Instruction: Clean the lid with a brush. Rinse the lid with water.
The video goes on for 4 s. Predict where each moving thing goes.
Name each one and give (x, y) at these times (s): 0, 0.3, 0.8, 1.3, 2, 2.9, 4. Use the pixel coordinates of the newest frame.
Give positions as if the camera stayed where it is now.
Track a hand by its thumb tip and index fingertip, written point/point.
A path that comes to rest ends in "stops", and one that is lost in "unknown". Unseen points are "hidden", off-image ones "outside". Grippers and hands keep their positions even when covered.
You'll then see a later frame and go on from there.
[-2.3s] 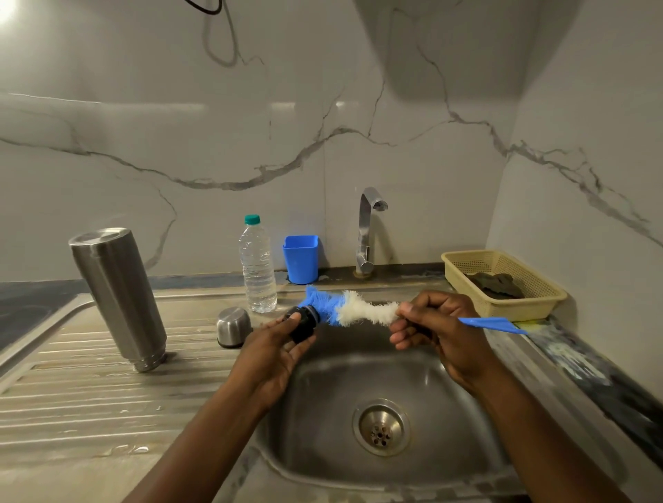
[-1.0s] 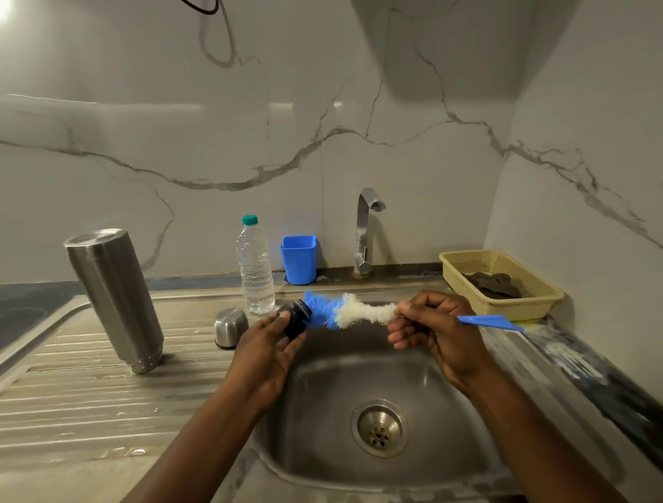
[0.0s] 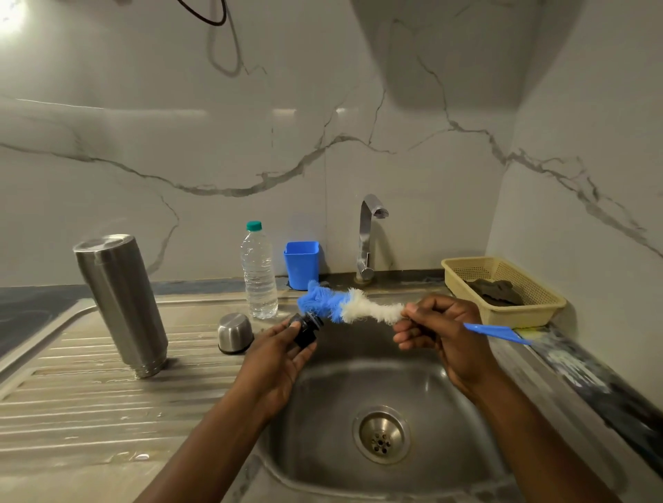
blue and white bottle brush: (388, 313) (382, 295) (320, 187) (300, 208) (308, 221) stops
black flask stopper lid: (306, 329) (305, 321) (300, 321) (299, 321) (301, 322) (393, 266) (376, 269)
left hand: (298, 328)/(304, 321) (295, 319)/(300, 315) (292, 317)/(295, 315) (291, 314)/(292, 314) (293, 316)/(296, 315) (354, 272)/(354, 271) (363, 257)/(373, 268)
right hand: (410, 309)/(407, 321) (403, 285)/(396, 296) (324, 157)/(327, 178) (301, 186)/(306, 191) (322, 205)/(319, 200) (380, 280)/(391, 255) (369, 270)/(384, 247)

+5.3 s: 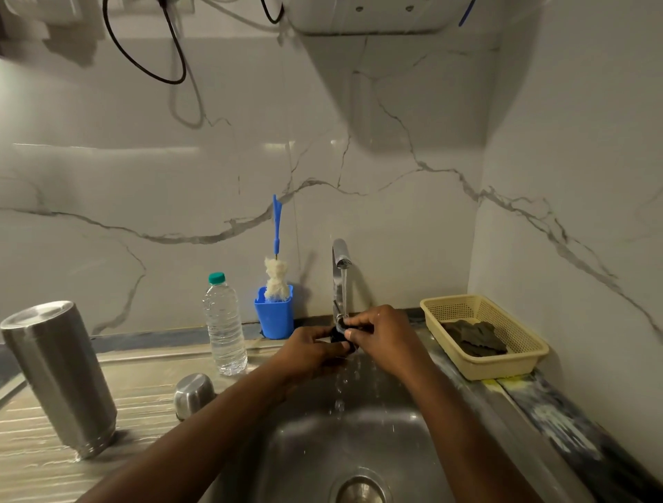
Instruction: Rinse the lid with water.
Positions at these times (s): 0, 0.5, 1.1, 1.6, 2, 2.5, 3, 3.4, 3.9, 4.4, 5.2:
black flask stopper lid: (343, 336) (339, 339) (337, 324) (349, 327) (350, 331) (347, 334) (348, 330) (350, 329) (358, 320) (347, 330) (342, 336)
left hand: (348, 346)/(350, 335) (343, 342)/(341, 336) (339, 337)/(336, 316) (336, 331)/(338, 320) (336, 332)/(338, 325) (333, 327)/(335, 341) (331, 324)/(345, 337) (331, 331)/(346, 336) (337, 339)/(350, 337) (328, 333)/(337, 326) (328, 327)/(333, 332)
right hand: (346, 331)/(344, 317) (346, 325)/(340, 318) (343, 323)/(345, 308) (344, 342)/(349, 313) (355, 350)/(353, 319) (352, 341)/(345, 310) (343, 328)/(344, 305) (347, 323)/(350, 309) (350, 327)/(350, 298) (349, 333)/(351, 311) (343, 350)/(334, 328)

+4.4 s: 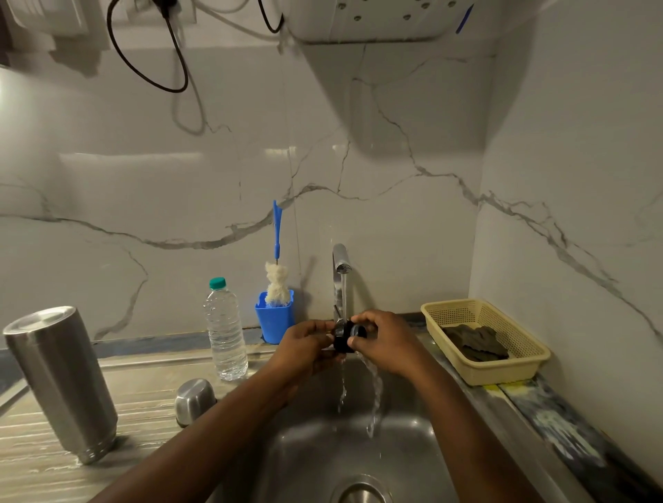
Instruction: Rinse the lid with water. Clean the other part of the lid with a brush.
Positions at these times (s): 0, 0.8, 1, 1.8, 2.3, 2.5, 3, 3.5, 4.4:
black flask stopper lid: (347, 335) (342, 341) (347, 345) (363, 339) (311, 341) (254, 370) (129, 456) (129, 472) (120, 468)
steel flask cap: (195, 400) (195, 400) (195, 400) (195, 400) (195, 400) (195, 400) (195, 400) (195, 400) (233, 387)
left hand: (329, 338)/(338, 331) (328, 332)/(333, 337) (326, 336)/(329, 343) (335, 321)/(342, 305) (330, 344)/(317, 340) (274, 373)/(268, 359) (153, 466)/(150, 425) (165, 446)/(157, 399) (244, 400)/(233, 364)
right hand: (349, 338)/(352, 316) (343, 355)/(335, 332) (345, 361)/(347, 342) (363, 357)/(370, 326) (314, 368)/(325, 331) (290, 393)/(290, 360) (256, 431)/(247, 408) (252, 423)/(244, 406) (268, 335)/(274, 326)

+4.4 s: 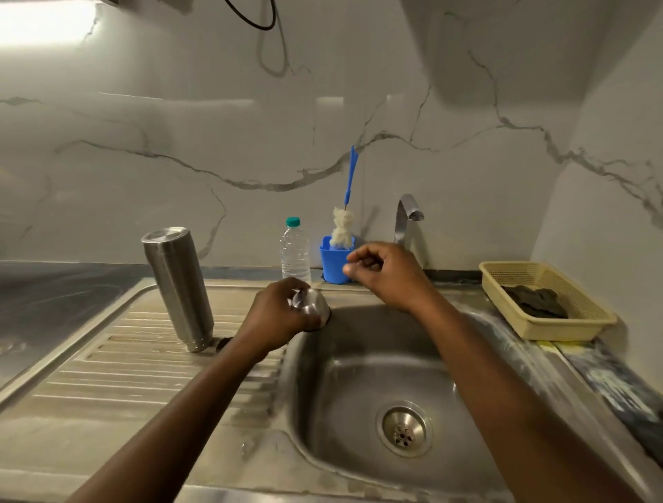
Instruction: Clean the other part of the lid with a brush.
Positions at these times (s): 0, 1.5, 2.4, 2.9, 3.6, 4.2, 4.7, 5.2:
blue and white bottle brush: (344, 218) (362, 160) (418, 311) (419, 314) (418, 308) (433, 306) (417, 309) (415, 309)
steel flask cap: (311, 308) (337, 321) (329, 326) (331, 325) (333, 321) (324, 316) (334, 321) (335, 323)
left hand: (321, 319)/(310, 290) (350, 333)/(331, 305) (346, 333)/(330, 304) (347, 335)/(333, 307) (345, 328)/(331, 305) (327, 308)/(331, 308) (333, 316)/(337, 315) (335, 317)/(338, 314)
right hand: (345, 268)/(349, 262) (371, 132)/(372, 150) (461, 303)/(438, 310) (464, 306)/(441, 315) (466, 304)/(442, 311) (480, 304)/(457, 310) (464, 306)/(440, 313) (463, 305)/(440, 312)

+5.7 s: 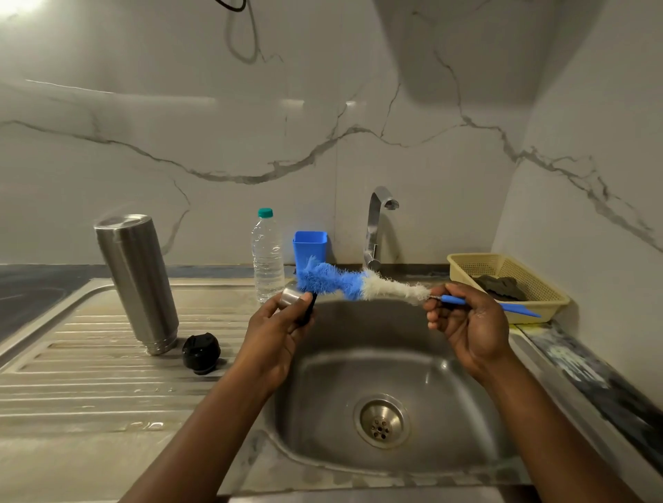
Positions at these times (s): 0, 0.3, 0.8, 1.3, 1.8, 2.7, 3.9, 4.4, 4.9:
steel flask cap: (297, 305) (303, 305) (308, 307) (298, 309) (302, 308) (308, 308) (312, 313) (314, 316) (310, 308)
left hand: (308, 299)/(306, 294) (312, 302)/(311, 296) (316, 313)/(315, 297) (309, 304)/(301, 288) (315, 309)/(308, 296) (316, 313)/(313, 295) (324, 325)/(310, 300) (320, 313)/(317, 295) (315, 310)/(305, 293)

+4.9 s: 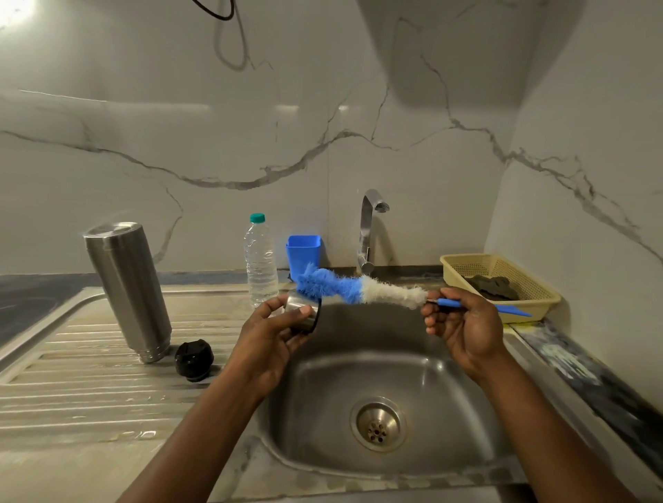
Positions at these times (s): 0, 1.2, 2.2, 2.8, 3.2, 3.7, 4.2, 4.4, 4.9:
blue and white bottle brush: (404, 296) (403, 294) (400, 297) (389, 302) (393, 296) (406, 293) (388, 297) (406, 293) (394, 294)
steel flask cap: (302, 312) (296, 309) (298, 315) (311, 324) (304, 313) (300, 308) (299, 316) (289, 302) (303, 307)
left hand: (307, 314)/(297, 297) (308, 318)/(300, 293) (310, 327)/(300, 305) (319, 342)/(309, 313) (312, 323)/(311, 297) (300, 308)/(302, 306) (312, 318)/(308, 309) (300, 310)/(293, 298) (307, 311)/(308, 308)
right hand: (444, 290)/(425, 298) (445, 289)/(426, 296) (443, 289)/(423, 298) (434, 290)/(414, 300) (436, 290)/(416, 298) (448, 287)/(428, 294) (432, 292)/(411, 299) (448, 288)/(429, 295) (436, 291)/(417, 297)

